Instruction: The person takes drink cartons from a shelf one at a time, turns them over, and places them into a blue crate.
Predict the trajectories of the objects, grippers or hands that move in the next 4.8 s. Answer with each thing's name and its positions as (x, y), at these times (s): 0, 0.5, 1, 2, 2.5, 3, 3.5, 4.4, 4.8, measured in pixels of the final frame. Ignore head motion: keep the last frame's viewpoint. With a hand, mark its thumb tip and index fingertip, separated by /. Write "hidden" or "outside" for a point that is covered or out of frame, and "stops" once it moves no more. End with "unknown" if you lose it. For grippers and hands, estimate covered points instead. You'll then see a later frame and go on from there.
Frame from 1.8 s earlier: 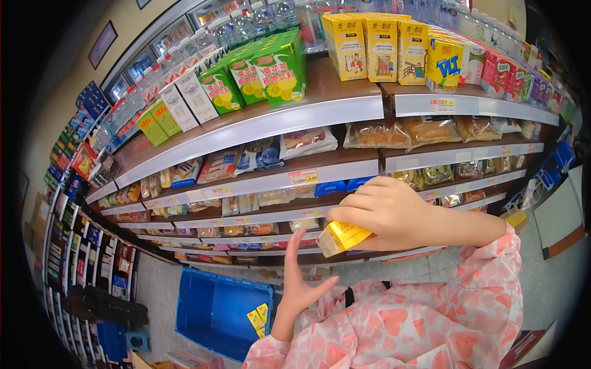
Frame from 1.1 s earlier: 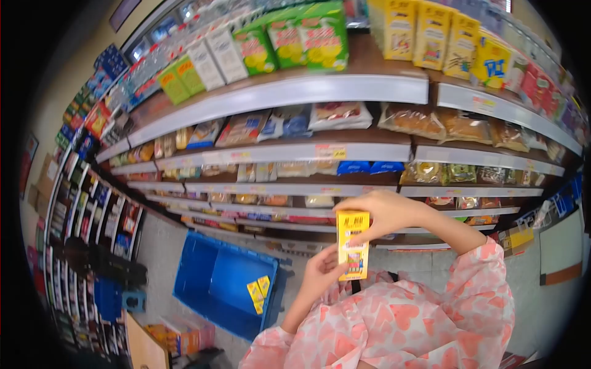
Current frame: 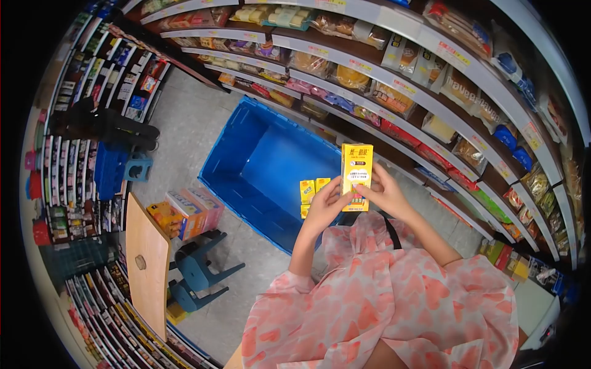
yellow milk tea carton: (356, 177) (290, 170) (290, 193) stops
left hand: (351, 194)/(344, 176) (294, 179)/(294, 178) (294, 197)/(290, 199) (297, 196)/(293, 200) (311, 177)/(306, 168) (433, 176)/(437, 163) unknown
right hand: (357, 187)/(361, 158) (344, 201)/(345, 179) (357, 218)/(355, 200) (366, 219)/(364, 205) (381, 217)/(379, 204) (487, 197)/(483, 191) unknown

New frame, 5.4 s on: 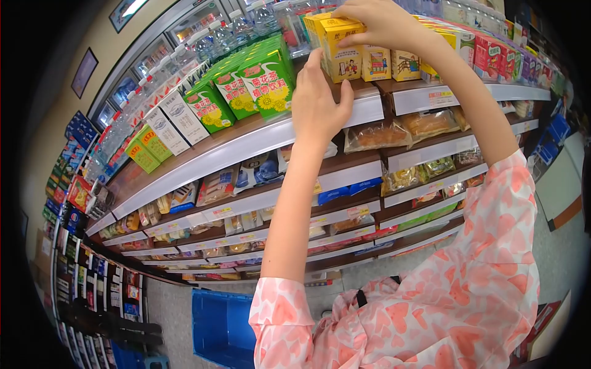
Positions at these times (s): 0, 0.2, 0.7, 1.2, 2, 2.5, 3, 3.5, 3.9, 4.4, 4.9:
yellow milk tea carton: (344, 51) (338, 40) (388, 21) (429, 292) (339, 250) (279, 285) (234, 316) (250, 338) (266, 340) (272, 340) (264, 341)
left hand: (345, 83)/(317, 49) (343, 82)/(303, 42) (331, 81)/(295, 43) (362, 233)/(369, 183) (341, 273)/(329, 254) (284, 300)/(280, 291) (237, 322)/(239, 319) (252, 338)/(256, 339) (267, 341)/(269, 343) (276, 344)/(278, 345) (260, 326)/(252, 325)
right hand: (347, 43)/(336, 16) (343, 32)/(336, 4) (440, 18)/outside (442, 296)/(447, 258) (341, 203)/(324, 203) (309, 257)/(303, 256) (241, 292)/(242, 291) (240, 304)/(239, 300) (246, 311)/(244, 307) (250, 317)/(248, 312) (247, 316)/(243, 309)

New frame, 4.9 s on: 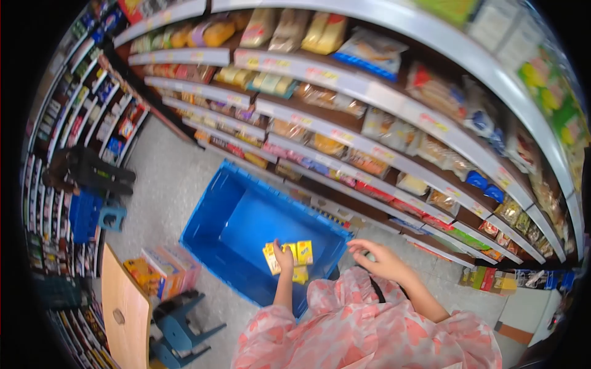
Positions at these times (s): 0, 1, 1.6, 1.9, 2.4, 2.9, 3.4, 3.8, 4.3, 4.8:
yellow milk tea carton: (576, 133) (576, 133) (576, 133) (581, 144) hidden (556, 266) (536, 273) (522, 275) (505, 263) (437, 260)
left hand: (285, 245)/(274, 238) (439, 268)/(444, 250) (429, 260)/(433, 244) (440, 256)/(445, 240) (489, 250)/(500, 231) (542, 286)/(556, 243) (533, 278)/(533, 266) (520, 305)/(534, 289) (509, 281)/(521, 283) (447, 272)/(441, 260)

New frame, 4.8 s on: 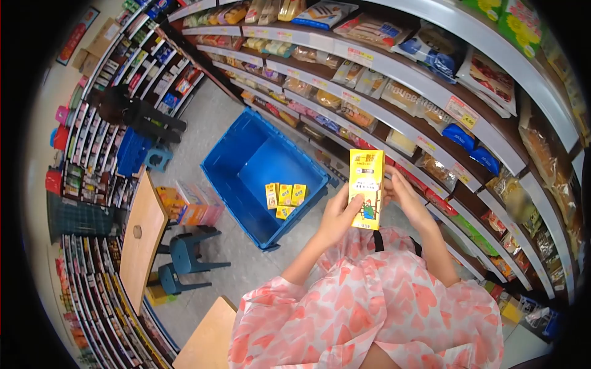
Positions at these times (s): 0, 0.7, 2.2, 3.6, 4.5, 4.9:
yellow milk tea carton: (366, 189) (322, 176) (290, 171) (303, 181) (295, 178) (295, 178)
left hand: (360, 194)/(365, 186) (328, 191)/(319, 176) (284, 178)/(284, 169) (295, 185)/(298, 179) (297, 175)/(292, 162) (303, 162)/(296, 145)
right hand: (390, 173)/(373, 168) (319, 176)/(330, 163) (308, 190)/(317, 180) (313, 196)/(320, 190) (318, 195)/(325, 188) (339, 197)/(345, 188)

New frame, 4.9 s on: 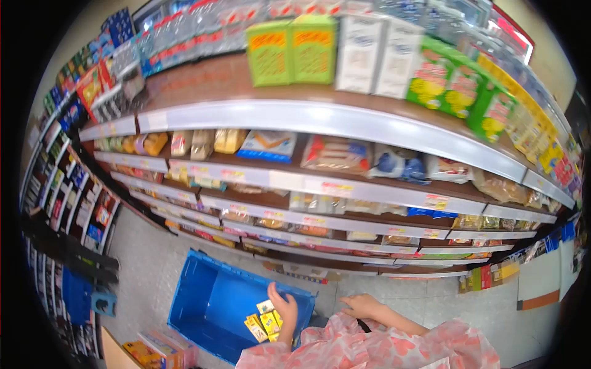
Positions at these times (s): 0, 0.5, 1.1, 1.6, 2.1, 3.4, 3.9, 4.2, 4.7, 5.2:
yellow milk tea carton: hidden (502, 99) (502, 99) (502, 99) (506, 108) hidden (509, 264) (469, 290) (420, 291) (376, 303)
left hand: (287, 296)/(273, 283) (394, 280)/(388, 261) (527, 170)/(539, 157) (514, 128)/(510, 101) (512, 130)/(509, 100) (556, 155)/(568, 118) (483, 251)/(486, 234) (449, 301)/(457, 287) (424, 306)/(409, 290) (383, 316)/(361, 303)
right hand: (342, 311)/(340, 301) (424, 263)/(420, 252) (543, 185)/(543, 179) (521, 99)/(520, 91) (504, 100)/(504, 80) unknown

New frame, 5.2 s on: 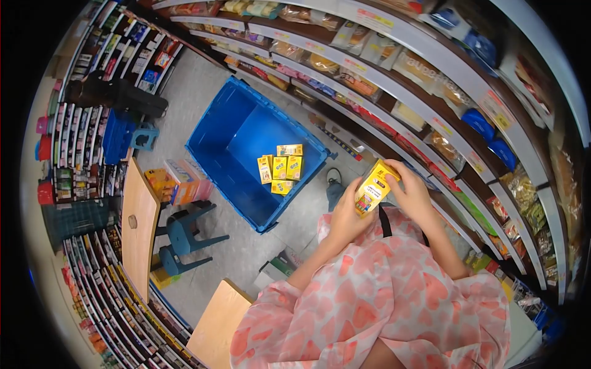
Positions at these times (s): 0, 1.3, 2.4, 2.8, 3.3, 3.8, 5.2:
yellow milk tea carton: (374, 187) (284, 149) (291, 151) (290, 150) (290, 150) hidden hidden
left hand: (373, 210)/(358, 177) (280, 153)/(282, 145) (293, 153)/(293, 145) (296, 149)/(286, 136) (329, 144)/(313, 122) (531, 152)/(551, 149) unknown
right hand: (387, 177)/(387, 162) (348, 183)/(352, 173) (346, 194)/(350, 186) (341, 188)/(344, 178) (365, 168)/(366, 157) (518, 197)/(519, 187) unknown

